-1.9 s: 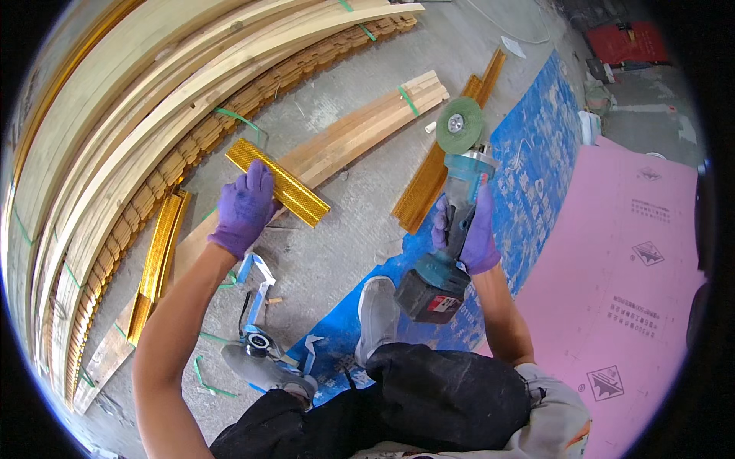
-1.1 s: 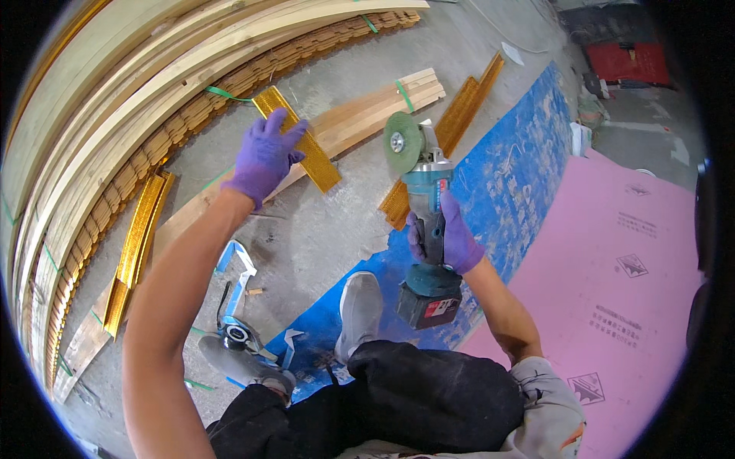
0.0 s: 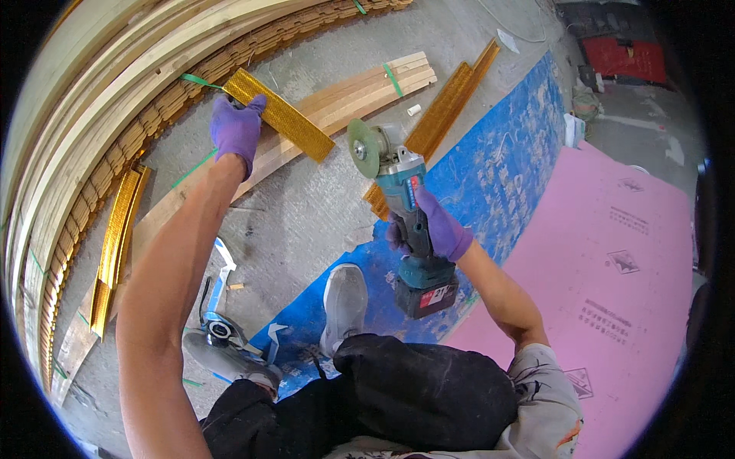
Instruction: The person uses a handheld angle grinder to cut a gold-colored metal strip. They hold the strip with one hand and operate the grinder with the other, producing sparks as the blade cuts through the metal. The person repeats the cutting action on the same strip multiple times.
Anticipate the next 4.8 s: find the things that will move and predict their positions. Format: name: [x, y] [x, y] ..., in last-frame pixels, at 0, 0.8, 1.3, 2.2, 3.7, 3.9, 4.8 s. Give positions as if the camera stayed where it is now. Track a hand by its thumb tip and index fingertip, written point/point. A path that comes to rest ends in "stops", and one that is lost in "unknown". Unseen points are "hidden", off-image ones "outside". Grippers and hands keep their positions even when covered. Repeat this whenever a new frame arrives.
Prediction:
short gold metal strip: [279, 114] [294, 116] stops
left hand: [263, 95]/[245, 99] [286, 93]/[279, 94] [277, 93]/[271, 97] [280, 91]/[273, 97] [277, 91]/[270, 95] [275, 93]/[269, 97] [305, 133]/[267, 108]
right hand: [421, 185]/[392, 214] [419, 184]/[396, 213] [409, 185]/[397, 223] [405, 179]/[401, 218] stops

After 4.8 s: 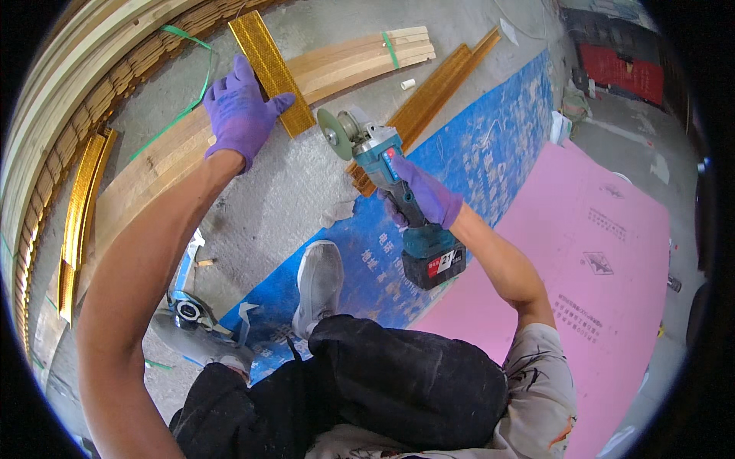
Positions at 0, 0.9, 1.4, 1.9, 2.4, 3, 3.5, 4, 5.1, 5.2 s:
teal cordless angle grinder: [393, 187] [392, 186] [392, 186] [392, 186] [391, 187] [388, 182] [387, 175] [384, 170] [378, 160] [379, 159]
left hand: [287, 95]/[247, 67] [289, 97]/[253, 46] stops

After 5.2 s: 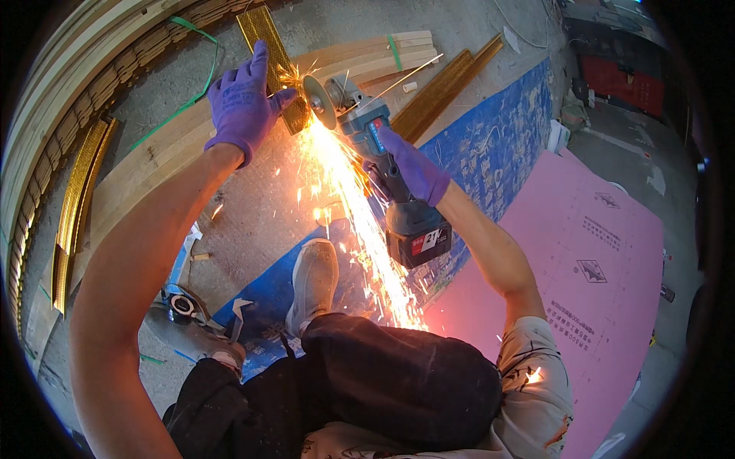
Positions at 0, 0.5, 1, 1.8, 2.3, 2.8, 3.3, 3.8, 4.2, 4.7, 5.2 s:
teal cordless angle grinder: [378, 160] [376, 162] [386, 180] [377, 195] [374, 198] [372, 198] [371, 199] [373, 198] [372, 197] [372, 192] [368, 186]
right hand: [379, 126]/[372, 166] [377, 130]/[373, 171] [390, 146]/[375, 186] [378, 165]/[371, 203] [372, 168]/[367, 207] [372, 168]/[366, 208] [371, 169]/[365, 207] [372, 167]/[366, 204] [371, 167]/[364, 201] [369, 161]/[363, 195] [369, 157]/[362, 190]

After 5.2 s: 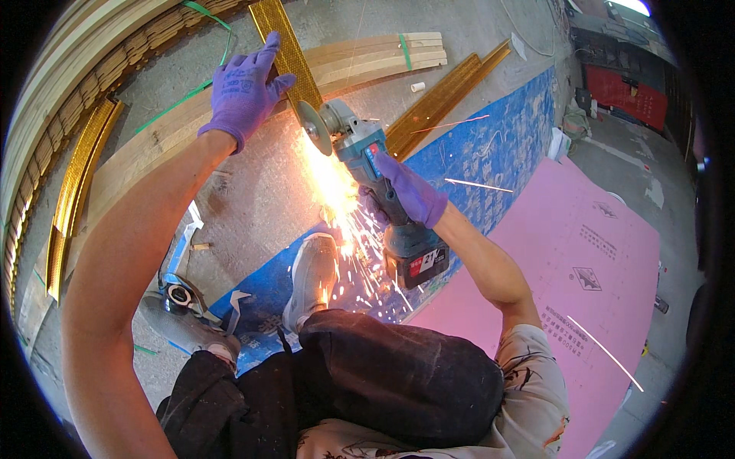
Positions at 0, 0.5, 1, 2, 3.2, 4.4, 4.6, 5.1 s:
teal cordless angle grinder: [374, 182] [372, 179] [371, 178] [370, 176] [410, 198] [396, 198] stops
left hand: [289, 78]/[275, 34] [291, 78]/[276, 35] [289, 78]/[276, 34] [289, 77]/[275, 34] [286, 72]/[319, 61] [281, 96]/[310, 62] [284, 74]/[269, 38] [281, 52]/[260, 57]
right hand: [377, 154]/[367, 186] [375, 151]/[365, 186] [375, 147]/[365, 185] [372, 145]/[363, 180] [422, 165]/[392, 202] [405, 168]/[383, 201] stops

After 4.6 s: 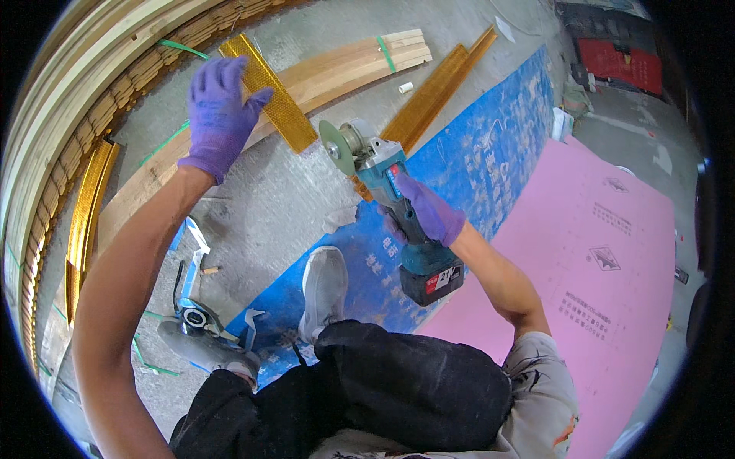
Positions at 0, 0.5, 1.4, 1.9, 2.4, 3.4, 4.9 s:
teal cordless angle grinder: [395, 204] [393, 202] [394, 199] [393, 198] [388, 194] [383, 185] [379, 177]
left hand: [268, 95]/[247, 63] [262, 74]/[244, 81] [259, 71]/[242, 83] stops
right hand: [399, 171]/[384, 206] [395, 171]/[386, 207] [392, 169]/[387, 203] [390, 166]/[387, 204] [387, 163]/[382, 199] [382, 155]/[377, 189] [382, 145]/[372, 180]

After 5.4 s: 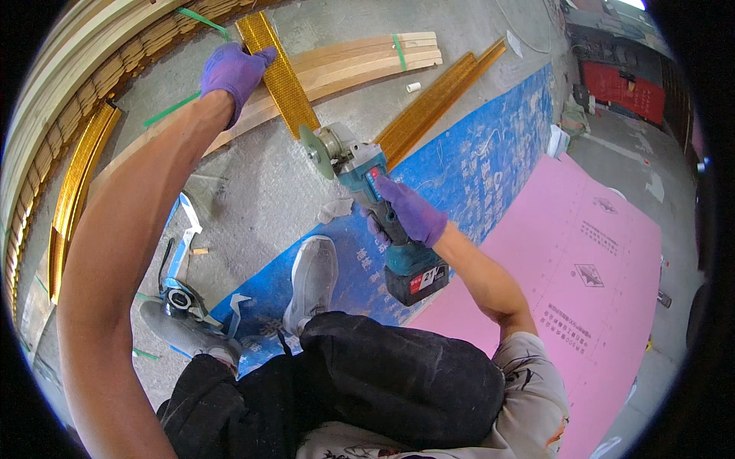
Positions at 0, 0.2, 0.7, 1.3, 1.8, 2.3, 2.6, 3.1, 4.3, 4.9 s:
teal cordless angle grinder: [374, 207] [373, 208] [371, 206] [368, 201] [365, 197] [365, 195] [364, 192] [363, 189] [371, 192] [404, 193]
short gold metal strip: [280, 76] [281, 76] [280, 75] [278, 74] [277, 75] [279, 74] [278, 75] [279, 75] [275, 73] [182, 284]
left hand: [273, 51]/[252, 63] [273, 50]/[252, 63] [272, 50]/[250, 64] [272, 51]/[253, 65] [272, 49]/[253, 64] [272, 49]/[255, 65] [272, 49]/[255, 66] [273, 49]/[255, 66] [267, 50]/[253, 60] [100, 172]/[87, 150]
right hand: [377, 176]/[368, 211] [375, 178]/[367, 213] [373, 176]/[366, 212] [371, 171]/[362, 203] [369, 164]/[361, 200] [367, 164]/[360, 197] [367, 159]/[357, 192] [364, 157]/[356, 189] [373, 159]/[360, 197] [423, 161]/[388, 195]

